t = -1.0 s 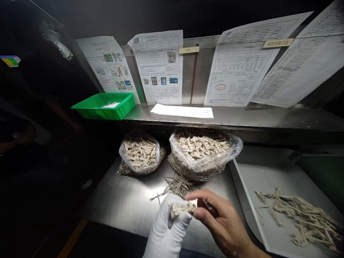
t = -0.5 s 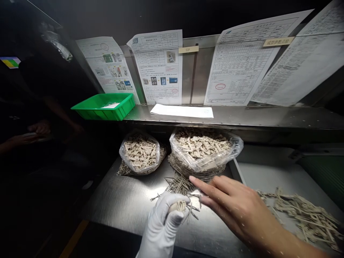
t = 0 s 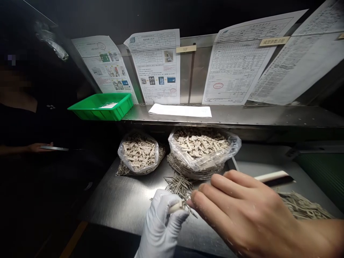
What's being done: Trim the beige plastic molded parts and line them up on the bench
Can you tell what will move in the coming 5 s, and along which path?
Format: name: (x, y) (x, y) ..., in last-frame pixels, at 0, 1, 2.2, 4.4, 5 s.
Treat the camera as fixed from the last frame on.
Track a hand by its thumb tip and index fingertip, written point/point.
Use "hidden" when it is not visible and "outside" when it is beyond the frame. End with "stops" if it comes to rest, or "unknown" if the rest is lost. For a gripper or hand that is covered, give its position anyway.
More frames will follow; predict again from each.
beige plastic molded part: (177, 206) (177, 212) (185, 204) hidden (183, 199)
white-handled trimming knife: (253, 183) (213, 207) (206, 204) (197, 209) (191, 205)
left hand: (182, 209)/(184, 212) (175, 211)/(182, 200) (182, 201)/(191, 211) (174, 187)/(182, 177) (185, 195)/(188, 186)
right hand: (203, 200)/(204, 211) (194, 198)/(198, 203) (188, 203)/(193, 206) (177, 211)/(179, 211) (191, 214)/(178, 183)

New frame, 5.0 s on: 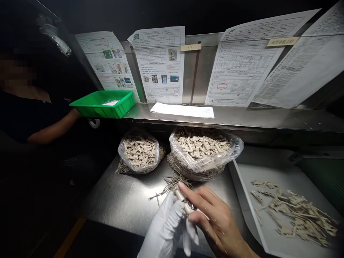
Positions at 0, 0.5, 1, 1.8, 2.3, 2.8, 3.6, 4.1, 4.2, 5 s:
beige plastic molded part: (183, 201) (181, 201) (181, 200) (186, 215) (184, 205) (183, 209) (183, 213) (184, 220) (184, 220) (178, 204)
white-handled trimming knife: (192, 208) (197, 206) (201, 204) hidden hidden hidden hidden hidden hidden (191, 202)
left hand: (186, 197)/(188, 188) (184, 198)/(187, 188) (180, 197)/(185, 192) (189, 211)/(195, 202) (186, 208)/(188, 200) (185, 207)/(186, 219) (188, 212)/(186, 228) (186, 215)/(187, 240) (187, 219)/(187, 241) (181, 199)/(183, 210)
right hand: (192, 217)/(180, 185) (190, 214)/(180, 190) (196, 214)/(186, 181) (193, 216)/(180, 199) (194, 209)/(183, 188) (194, 210)/(185, 191) (194, 213)/(184, 188) (194, 216)/(182, 190) (193, 216)/(182, 190) (201, 204)/(183, 192)

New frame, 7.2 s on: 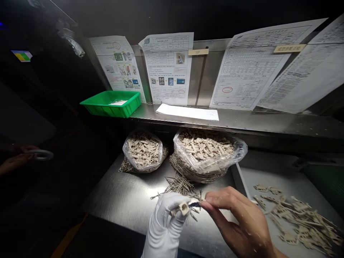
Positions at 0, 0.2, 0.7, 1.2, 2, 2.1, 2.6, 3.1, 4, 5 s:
beige plastic molded part: (182, 209) (182, 210) (181, 200) (180, 202) (180, 207) (181, 207) (181, 212) (182, 210) (180, 207) (178, 212)
white-handled trimming knife: (215, 205) (212, 208) (211, 199) (212, 208) (213, 207) (213, 208) (213, 212) (213, 210) (220, 206) (241, 178)
left hand: (183, 209)/(188, 202) (184, 210)/(189, 204) (183, 196)/(189, 203) (184, 197)/(186, 205) (181, 205)/(185, 216) (181, 206)/(183, 217) (183, 211)/(186, 222) (184, 207)/(187, 215) (184, 204)/(185, 215) (194, 212)/(183, 220)
right hand: (206, 202)/(207, 208) (206, 205)/(207, 212) (201, 200)/(192, 194) (196, 205)/(188, 194) (197, 204)/(203, 209) (197, 205)/(203, 210) (194, 214)/(203, 215) (193, 207)/(199, 210) (205, 207)/(208, 206) (215, 195)/(197, 190)

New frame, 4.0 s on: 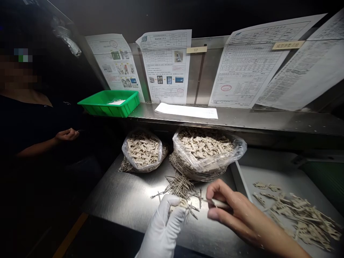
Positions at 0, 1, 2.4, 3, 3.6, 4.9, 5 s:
beige plastic molded part: (180, 206) (177, 211) (186, 213) (180, 203) (182, 204) stops
white-handled trimming knife: (219, 204) (240, 176) (248, 186) (195, 201) hidden (229, 194) (223, 192)
left hand: (184, 202)/(185, 213) (194, 211)/(183, 219) (189, 201)/(189, 226) (185, 200)/(185, 203) (186, 201)/(187, 205) (189, 198)/(189, 201) (190, 198)/(189, 200)
right hand: (204, 206)/(208, 204) (215, 193)/(196, 188) (218, 192)/(204, 191) (195, 204)/(187, 183) (199, 208)/(189, 188) (207, 190)/(202, 192) (204, 191)/(200, 194)

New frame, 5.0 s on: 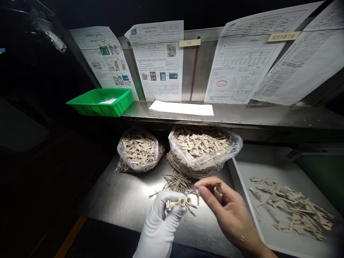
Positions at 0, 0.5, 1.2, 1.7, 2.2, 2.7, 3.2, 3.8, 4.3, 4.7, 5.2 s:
beige plastic molded part: (178, 204) (174, 201) (178, 212) (182, 215) (172, 210) (169, 215) (169, 218) (170, 218) (171, 215) (172, 220) (174, 215)
white-handled trimming knife: (218, 192) (214, 198) (208, 209) (208, 215) (207, 195) (244, 201) (250, 217) (250, 201) (254, 209) (235, 176) (232, 173)
left hand: (184, 200)/(184, 201) (176, 199)/(182, 198) (178, 210)/(184, 216) (179, 209)/(181, 201) (181, 209)/(178, 213) (179, 211)/(175, 221) (180, 218)/(175, 225) (184, 217)/(172, 230) (184, 210)/(175, 217) (183, 220)/(174, 231) (183, 214)/(181, 211)
right hand: (198, 191)/(195, 194) (199, 197)/(184, 191) (193, 206)/(192, 209) (187, 209)/(192, 218) (192, 196)/(191, 185) (198, 210)/(190, 211) (201, 223)/(185, 214) (209, 222)/(193, 220) (200, 218)/(184, 213) (204, 207)/(192, 214) (208, 211)/(197, 216)

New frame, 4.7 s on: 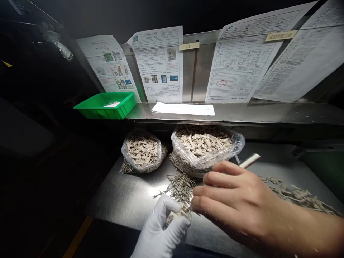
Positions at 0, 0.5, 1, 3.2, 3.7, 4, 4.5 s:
beige plastic molded part: (178, 215) (179, 210) (179, 207) hidden hidden hidden hidden
white-handled trimming knife: (236, 170) (233, 167) (234, 166) (286, 215) (279, 213) (241, 200) (211, 201)
beige sprue with molded parts: hidden hidden hidden (282, 191) (277, 176) (209, 190) (195, 187)
left hand: (188, 214)/(180, 225) (188, 208)/(186, 207) (188, 205)/(183, 214) unknown
right hand: (208, 198)/(196, 208) (212, 202)/(202, 209) (209, 197)/(198, 200) (279, 190)/(281, 190) (294, 189)/(282, 186) (231, 199)/(218, 194) (204, 192)/(207, 207)

